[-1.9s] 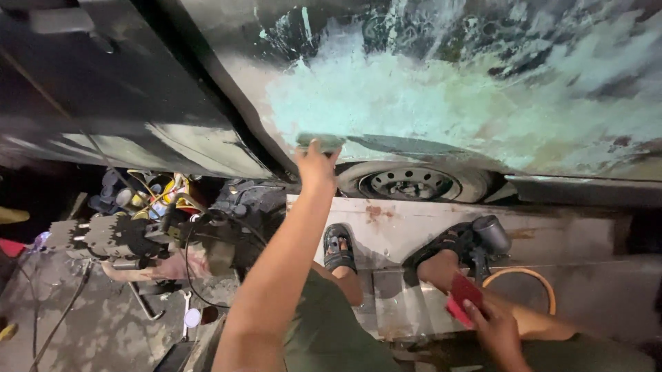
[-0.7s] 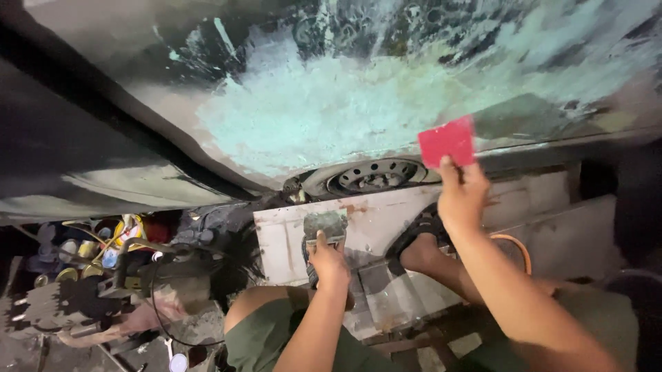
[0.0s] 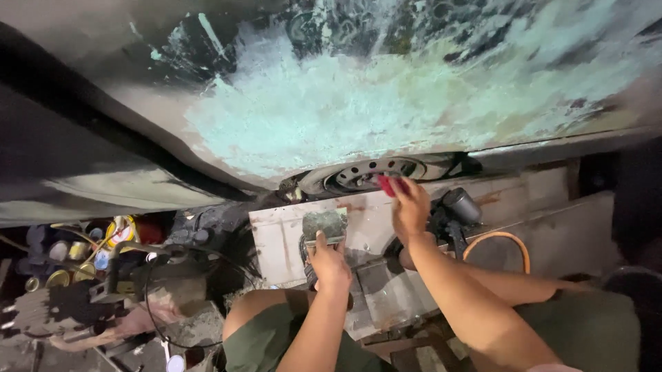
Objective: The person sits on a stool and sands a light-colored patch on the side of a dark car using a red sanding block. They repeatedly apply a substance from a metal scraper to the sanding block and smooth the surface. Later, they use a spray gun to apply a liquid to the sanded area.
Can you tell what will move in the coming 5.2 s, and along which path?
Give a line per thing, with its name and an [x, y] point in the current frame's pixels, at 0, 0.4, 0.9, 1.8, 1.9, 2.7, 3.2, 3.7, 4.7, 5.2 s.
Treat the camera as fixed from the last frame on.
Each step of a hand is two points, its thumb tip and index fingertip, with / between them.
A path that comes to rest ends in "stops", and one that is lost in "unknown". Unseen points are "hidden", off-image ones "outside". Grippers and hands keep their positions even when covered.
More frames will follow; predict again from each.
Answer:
red plastic spreader: [386, 185] [421, 176] [456, 146] [340, 183] [367, 171] [449, 225] [437, 252] [437, 251] [457, 259] [436, 238]
metal scraper: [324, 227] [328, 226] [328, 230] [318, 232] [321, 231] [397, 254] [379, 246] [400, 261] [383, 248] [404, 256]
left hand: [322, 236]/[314, 247] [323, 235]/[314, 247] [323, 235]/[317, 246] [315, 235]/[306, 247] [317, 237]/[309, 248] [382, 245]/[384, 249] [362, 240]/[367, 245] [406, 267]/[400, 258] [367, 248]/[370, 256] [409, 274]/[401, 268]
right hand: [398, 192]/[394, 182] [429, 178]/[433, 176] [458, 153]/[463, 149] [337, 194]/[344, 203] [365, 181]/[370, 193] [456, 232]/[456, 228] [457, 258]/[447, 255] [441, 249]/[446, 238] [457, 262]/[455, 253] [446, 233]/[443, 231]

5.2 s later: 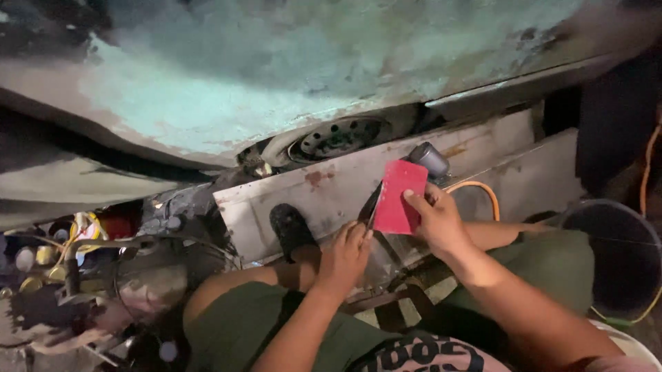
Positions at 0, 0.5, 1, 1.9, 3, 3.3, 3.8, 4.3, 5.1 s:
red plastic spreader: [399, 197] [386, 220] [408, 218] [394, 223] [397, 225] [409, 233] [404, 225] [410, 222] [414, 244]
metal scraper: [370, 219] [365, 236] [346, 221] [339, 225] [361, 250] [340, 242] [363, 244] [379, 266] [355, 239]
left hand: [375, 236]/[369, 232] [351, 226]/[352, 234] [339, 221]/[337, 222] [322, 221]/[326, 216] [346, 239]/[349, 241] [322, 233]/[314, 226] [365, 256]/[362, 253] [380, 269]/[375, 264] [341, 251]/[324, 245]
right hand: [407, 191]/[405, 189] [401, 221]/[395, 214] [409, 214]/[409, 208] [411, 229]/[400, 218] [408, 226]/[398, 218] [425, 236]/[413, 228] [414, 225]/[406, 222] [417, 221]/[408, 213] [413, 237]/[410, 226]

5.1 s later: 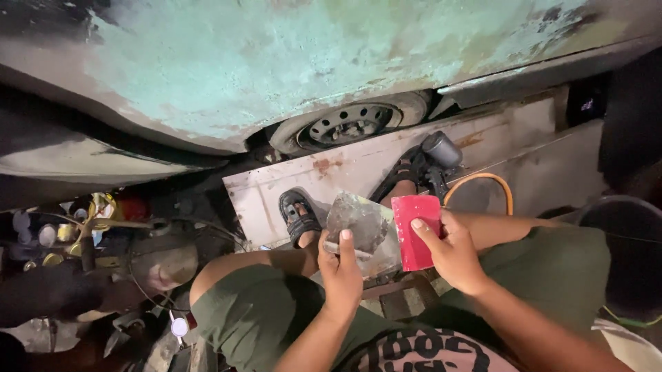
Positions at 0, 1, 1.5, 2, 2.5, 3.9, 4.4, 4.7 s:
red plastic spreader: [418, 231] [401, 240] [395, 244] [402, 237] [399, 242] [406, 223] [407, 240] [418, 243]
metal scraper: [358, 224] [351, 227] [357, 222] [360, 229] [358, 226] [364, 242] [361, 233] [356, 224]
left hand: [343, 236]/[327, 229] [339, 234]/[344, 243] [345, 228]/[336, 223] [350, 233]/[340, 229] [351, 233]/[354, 235] [355, 230]/[348, 250] [355, 226]/[349, 247] [346, 221]/[328, 220]
right hand: [417, 224]/[414, 213] [400, 233]/[401, 225] [386, 241]/[396, 239] [396, 233]/[405, 227] [393, 239]/[398, 232] [404, 230]/[420, 219] [406, 244]/[422, 239] [410, 245]/[431, 246]

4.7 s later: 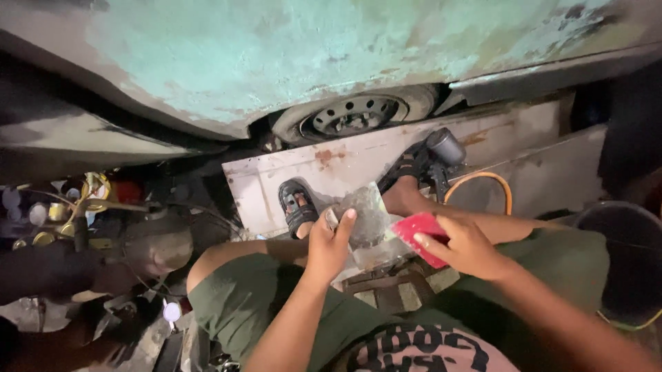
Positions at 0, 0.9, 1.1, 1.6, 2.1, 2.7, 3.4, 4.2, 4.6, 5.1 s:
red plastic spreader: [423, 238] [408, 253] [421, 226] [401, 235] [412, 229] [424, 202] [413, 205] [424, 210] [427, 207] [421, 196]
metal scraper: [360, 216] [354, 207] [364, 216] [362, 214] [353, 212] [394, 227] [381, 233] [391, 222] [382, 211] [369, 216]
left hand: [351, 213]/[331, 211] [338, 212]/[339, 219] [356, 220]/[355, 241] [361, 222]/[361, 236] [344, 220]/[342, 232] [399, 247]/[389, 236] [364, 223]/[366, 231] [376, 236]/[391, 224] [346, 212]/[343, 210] [361, 218]/[356, 214]
right hand: [415, 239]/[436, 242] [400, 249]/[409, 242] [411, 221]/[422, 219] [392, 228]/[412, 235] [399, 225]/[407, 216] [421, 195]/[430, 184] [420, 205]/[411, 200] [427, 210]/[431, 195] [410, 212]/[425, 196] [419, 199]/[436, 200]

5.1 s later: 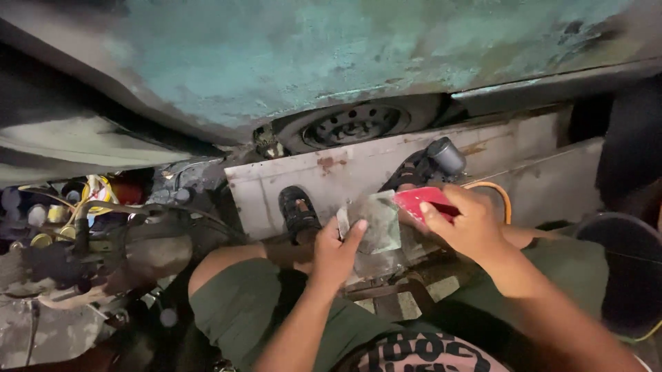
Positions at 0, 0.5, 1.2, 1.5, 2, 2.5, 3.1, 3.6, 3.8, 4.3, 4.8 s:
red plastic spreader: [423, 204] [409, 233] [415, 234] [437, 242] [408, 242] [434, 233] [440, 203] [463, 129] [469, 105] [485, 106] [486, 101]
metal scraper: [371, 222] [364, 223] [391, 248] [340, 236] [372, 247] [360, 222] [385, 245] [350, 217] [350, 215] [346, 209] [346, 209]
left hand: [363, 224]/[358, 220] [351, 218]/[349, 214] [384, 270]/[409, 263] [327, 240]/[348, 225] [351, 236]/[353, 221] [350, 242]/[339, 256] [376, 259]/[388, 236] [335, 217]/[324, 224] [335, 213]/[317, 219] [330, 210]/[319, 218] [330, 207]/[317, 219]
right hand: [421, 206]/[438, 207] [415, 237]/[425, 233] [416, 223]/[399, 221] [443, 226]/[429, 215] [412, 255]/[405, 241] [442, 220]/[436, 218] [452, 193]/[438, 181] [474, 133]/[472, 134] [476, 105]/[472, 107] [494, 106]/[496, 107] [491, 100]/[489, 104]

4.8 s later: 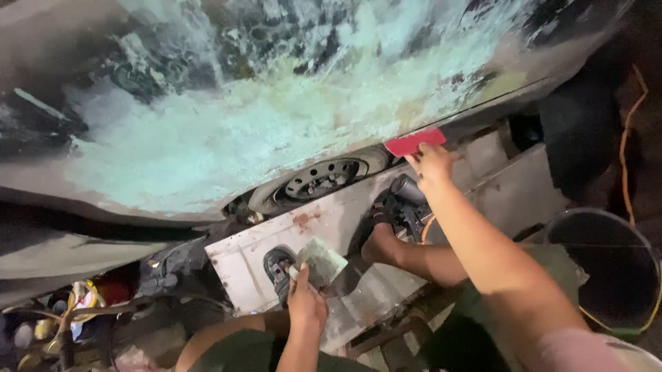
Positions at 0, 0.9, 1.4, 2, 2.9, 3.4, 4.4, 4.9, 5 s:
red plastic spreader: [416, 143] [418, 214] [417, 236] [338, 253] [378, 256] [385, 221] [375, 222] [423, 123] [425, 102]
metal scraper: [320, 263] [245, 213] [193, 191] [318, 249] [311, 273] [337, 270] [340, 261] [291, 223] [259, 203]
left hand: [302, 266]/[296, 279] [247, 233]/[242, 214] [191, 217]/[193, 216] [313, 270]/[311, 269] [324, 277]/[321, 265] [338, 282]/[338, 265] [339, 272]/[336, 258] [271, 226]/[283, 229] [246, 210]/[259, 211]
right hand: [420, 141]/[419, 145] [427, 213]/[427, 219] [426, 236]/[426, 234] [361, 253]/[335, 251] [383, 254]/[384, 245] [397, 224]/[394, 215] [388, 220]/[384, 214] [429, 120]/[426, 121] [431, 108]/[430, 108]

